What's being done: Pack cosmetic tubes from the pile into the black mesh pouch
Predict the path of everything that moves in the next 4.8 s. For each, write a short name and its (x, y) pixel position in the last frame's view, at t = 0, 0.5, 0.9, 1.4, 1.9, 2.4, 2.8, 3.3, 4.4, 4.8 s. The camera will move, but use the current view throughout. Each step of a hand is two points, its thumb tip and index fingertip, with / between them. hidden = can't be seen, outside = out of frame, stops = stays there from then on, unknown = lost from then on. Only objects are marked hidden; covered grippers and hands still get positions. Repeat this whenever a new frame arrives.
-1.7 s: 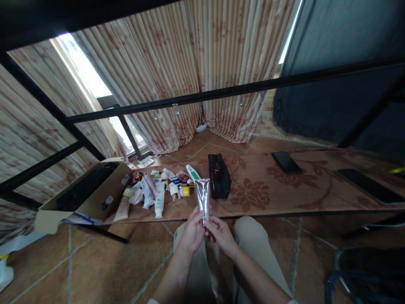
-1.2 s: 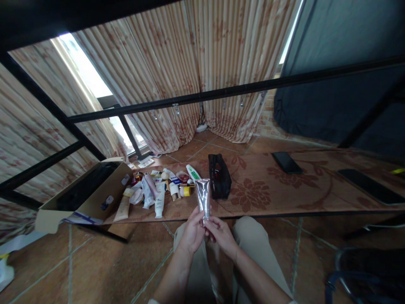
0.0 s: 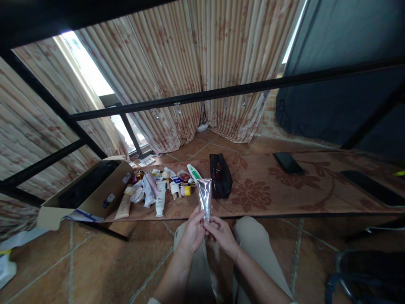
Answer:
left hand: (206, 211)/(209, 207) (206, 211)/(209, 206) (206, 211)/(208, 206) (205, 210)/(208, 206) (204, 210)/(208, 210) (206, 212)/(207, 213) (205, 210)/(209, 209) (207, 212)/(208, 210) (212, 220)/(210, 205) (212, 221)/(210, 204)
right hand: (205, 223)/(204, 225) (205, 224)/(204, 225) (204, 226)/(204, 225) (205, 225)/(204, 224) (213, 217)/(206, 228) (214, 217)/(208, 229) (214, 216)/(207, 226) (213, 218)/(208, 226) (216, 215)/(209, 227) (216, 215)/(208, 227)

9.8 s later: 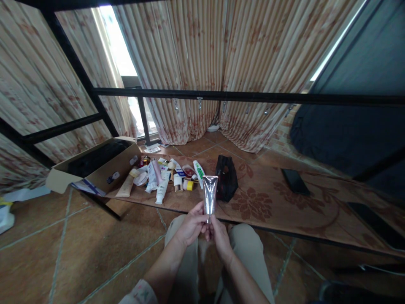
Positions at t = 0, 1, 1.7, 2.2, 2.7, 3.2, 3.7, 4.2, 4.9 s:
shiny silver cosmetic tube: (209, 197) (204, 197) (222, 175) (221, 169) (225, 167) (226, 179) stops
left hand: (212, 218)/(212, 202) (205, 210)/(204, 198) (224, 170)/(218, 166) (223, 165)/(221, 157) (235, 172)/(233, 165) (227, 174)/(227, 166) unknown
right hand: (213, 215)/(204, 226) (234, 212)/(226, 214) (234, 174)/(234, 167) (236, 173)/(234, 166) (237, 172)/(234, 166) (236, 168)/(236, 166) (236, 166)/(236, 166) stops

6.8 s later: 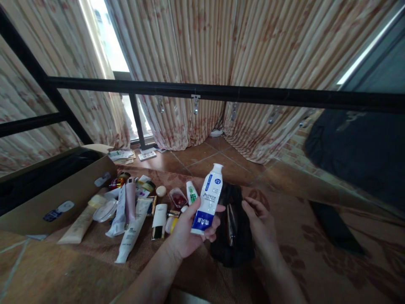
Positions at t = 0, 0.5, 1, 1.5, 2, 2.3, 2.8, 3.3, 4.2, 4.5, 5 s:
white and blue tube: (208, 201) (198, 196) (200, 197) (200, 197) stops
left hand: (200, 198)/(224, 209) (191, 194)/(211, 199) (193, 195)/(212, 200) (193, 196)/(212, 201) stops

